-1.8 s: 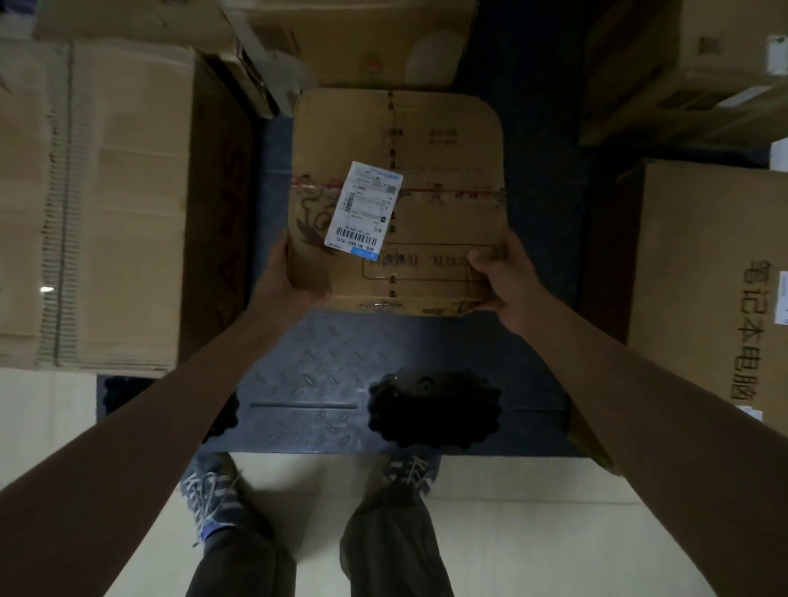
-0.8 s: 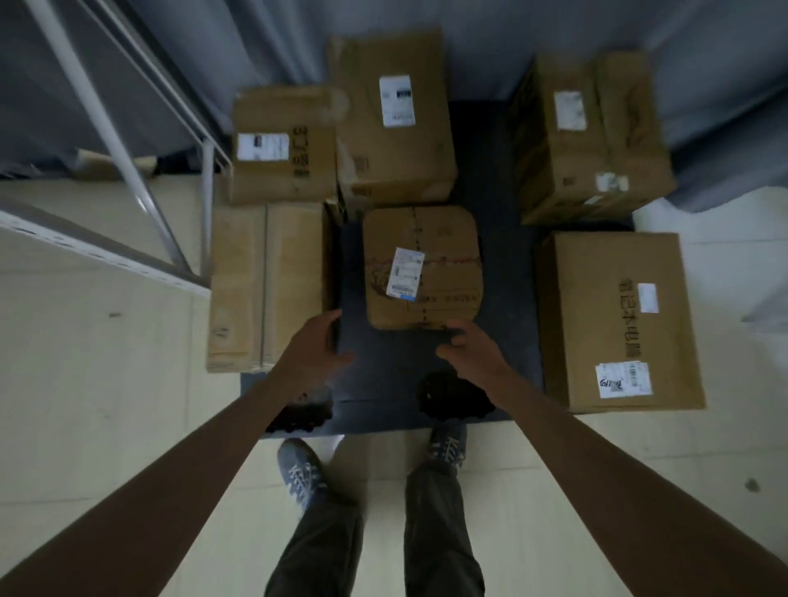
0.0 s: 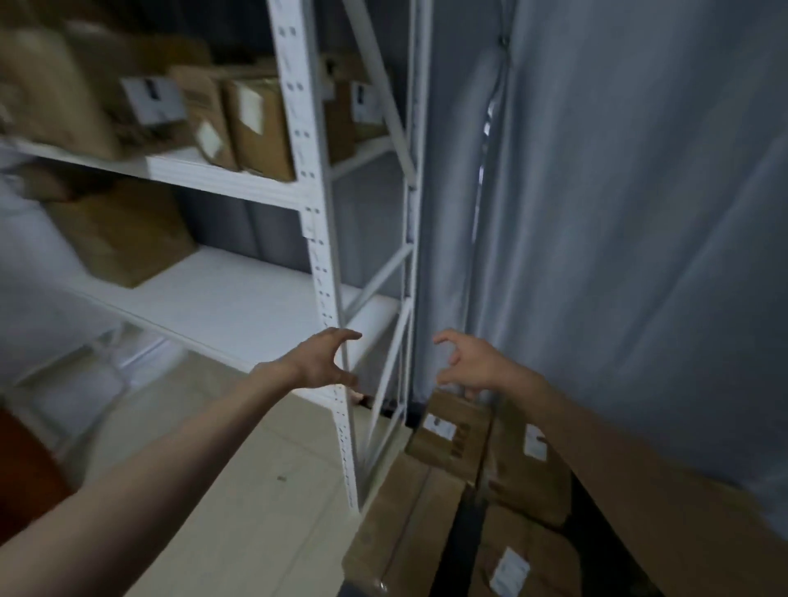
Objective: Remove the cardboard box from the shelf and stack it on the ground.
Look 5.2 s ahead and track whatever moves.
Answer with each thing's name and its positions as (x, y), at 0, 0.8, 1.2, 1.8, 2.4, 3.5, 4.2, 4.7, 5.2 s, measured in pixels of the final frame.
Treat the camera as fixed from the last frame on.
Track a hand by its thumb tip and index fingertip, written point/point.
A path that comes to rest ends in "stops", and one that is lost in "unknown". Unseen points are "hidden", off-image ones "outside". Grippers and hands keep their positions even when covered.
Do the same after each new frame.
flat cardboard box with clear tape: (55, 180) (55, 180) (55, 180) (55, 180) (55, 180) (63, 187) (148, 222) (164, 277) (111, 356)
left hand: (356, 381)/(357, 335) outside outside outside outside (42, 168)/(49, 179) (108, 212)/(139, 226) (130, 272)/(168, 280) (66, 330)/(146, 352)
right hand: (437, 377)/(434, 342) (99, 310)/(85, 270) (27, 280)/(25, 246) (44, 229)/(51, 212) (47, 195)/(61, 194) (74, 169)/(80, 176) (158, 229)/(178, 239) (137, 300)/(167, 321) (71, 401)/(94, 421)

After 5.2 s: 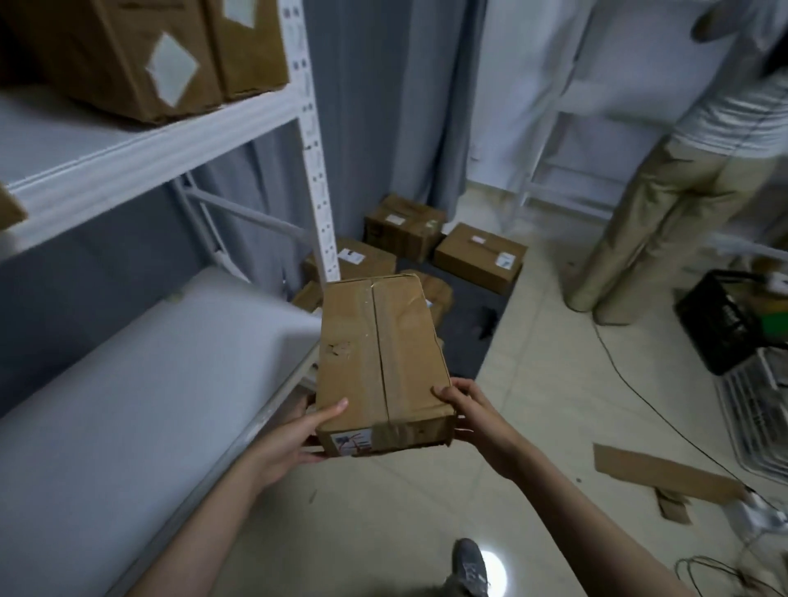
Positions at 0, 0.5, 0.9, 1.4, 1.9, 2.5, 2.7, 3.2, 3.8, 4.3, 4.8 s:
flat cardboard box with clear tape: (382, 363) (534, 312) (568, 286) (541, 257) (516, 254) (513, 312) (496, 333) (465, 370) (455, 376) (468, 356) (468, 356)
left hand: (349, 409)/(338, 385) (520, 334)/(474, 335) (552, 294)/(522, 302) (510, 263)/(490, 269) (496, 262)/(481, 284) (517, 323)/(499, 351) (495, 354)/(484, 374) (459, 396)/(454, 408) (453, 410)/(434, 416) (464, 393)/(448, 404) (454, 309)/(434, 316)
right hand: (435, 387)/(437, 387) (589, 333)/(582, 340) (618, 296)/(606, 316) (584, 235)/(573, 260) (539, 243)/(537, 262) (529, 302)/(534, 313) (515, 324)/(517, 333) (485, 363)/(487, 367) (479, 379)/(480, 378) (485, 356)/(484, 360) (467, 268)/(456, 269)

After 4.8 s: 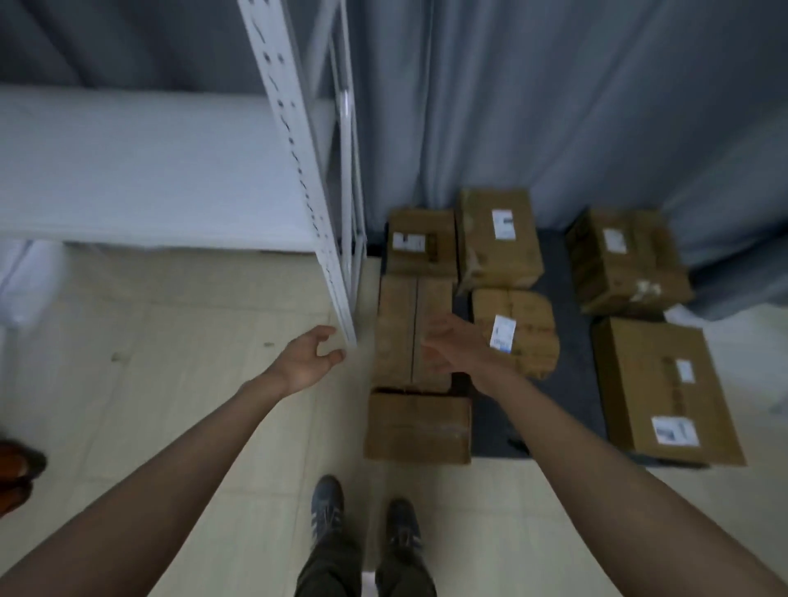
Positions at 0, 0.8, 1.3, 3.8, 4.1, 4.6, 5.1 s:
left hand: (343, 353)/(335, 332) outside outside outside outside outside outside
right hand: (423, 339)/(424, 325) outside outside outside outside outside outside/(53, 118)

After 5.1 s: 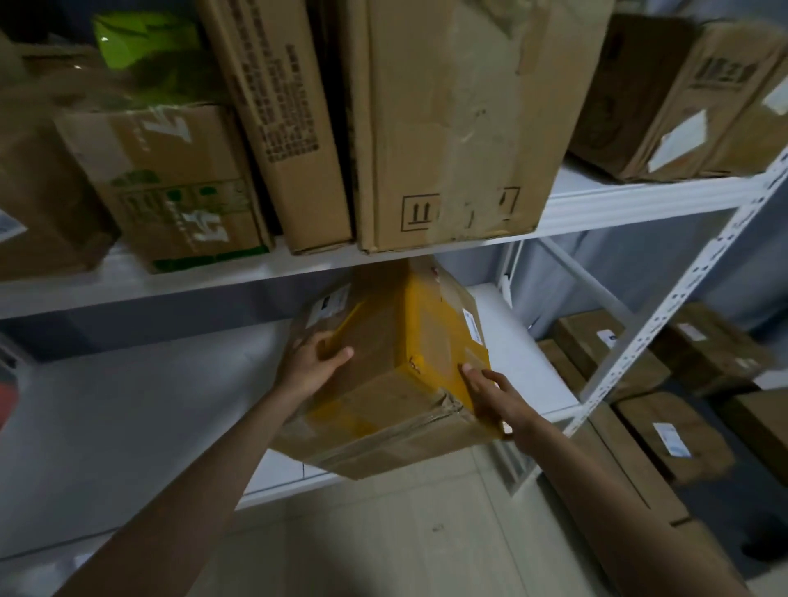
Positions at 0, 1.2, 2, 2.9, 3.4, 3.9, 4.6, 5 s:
large cardboard box with yellow tape: (388, 369) (449, 419) outside outside outside outside outside outside
left hand: (353, 350)/(338, 333) (386, 378)/(373, 385) (718, 550)/(664, 521) outside outside outside outside/(765, 459) (781, 483)/(742, 454)
right hand: (465, 363)/(478, 370) (549, 498)/(567, 516) outside outside outside outside outside outside

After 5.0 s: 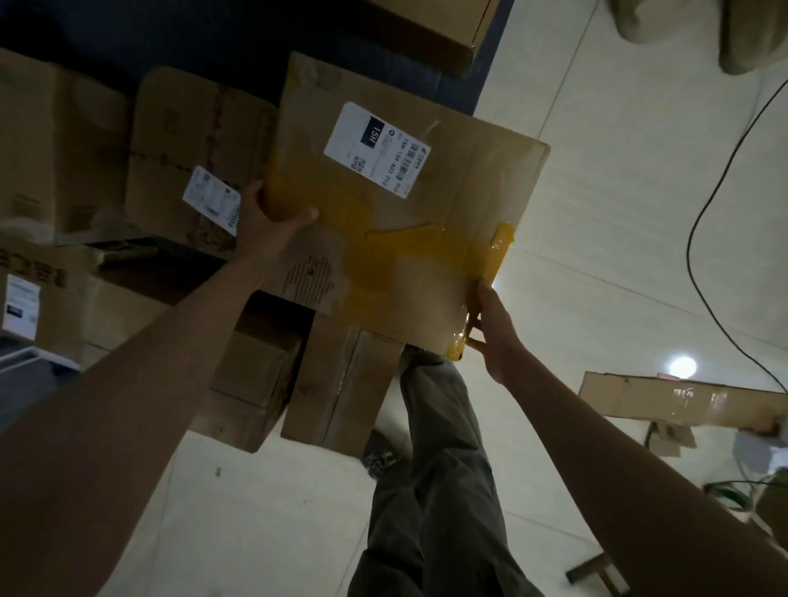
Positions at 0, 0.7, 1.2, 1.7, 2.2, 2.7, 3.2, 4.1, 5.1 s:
large cardboard box with yellow tape: (396, 203) (389, 206) (368, 188) (358, 203) (351, 247) stops
left hand: (316, 210)/(263, 179) (328, 297)/(304, 252) (322, 301)/(287, 261) (282, 314)/(252, 263) outside unknown
right hand: (486, 279)/(477, 286) (460, 276)/(483, 256) (436, 263)/(471, 248) (390, 272)/(430, 239) outside/(170, 544) unknown

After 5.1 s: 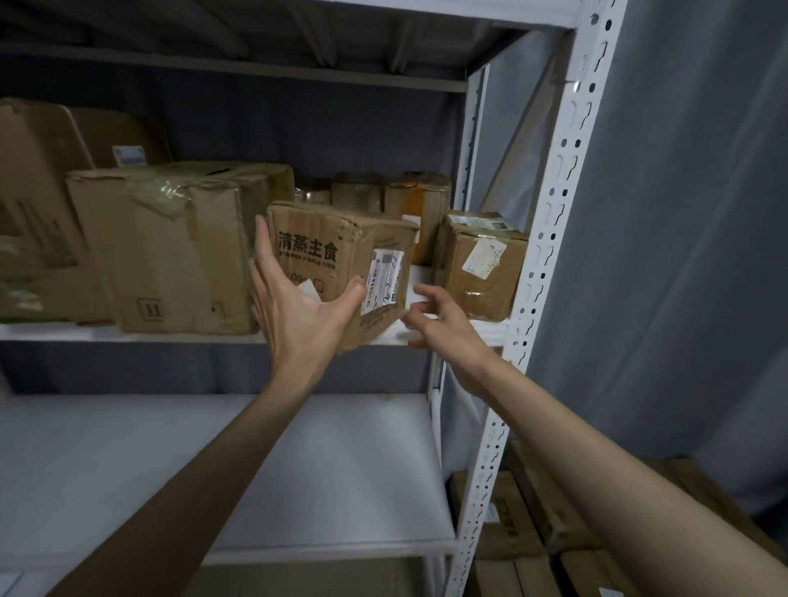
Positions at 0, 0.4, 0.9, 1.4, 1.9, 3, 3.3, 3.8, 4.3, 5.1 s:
small printed cardboard box with handwritten label: (341, 273) (358, 375) (744, 572) outside outside (689, 579) (650, 575) (631, 564) (609, 555) (654, 509)
left hand: (361, 278)/(260, 216) (304, 378)/(222, 324) (702, 560)/(597, 502) outside/(756, 519) (768, 513)/(754, 510) (662, 584)/(641, 571) (640, 595)/(618, 584) (614, 568)/(603, 553) (594, 569)/(578, 547) (619, 517)/(602, 489)
right hand: (400, 309)/(410, 287) (442, 405)/(442, 378) outside outside outside (700, 581)/outside (662, 582)/outside (630, 577)/outside (590, 574)/(582, 581) (641, 518)/(638, 503)

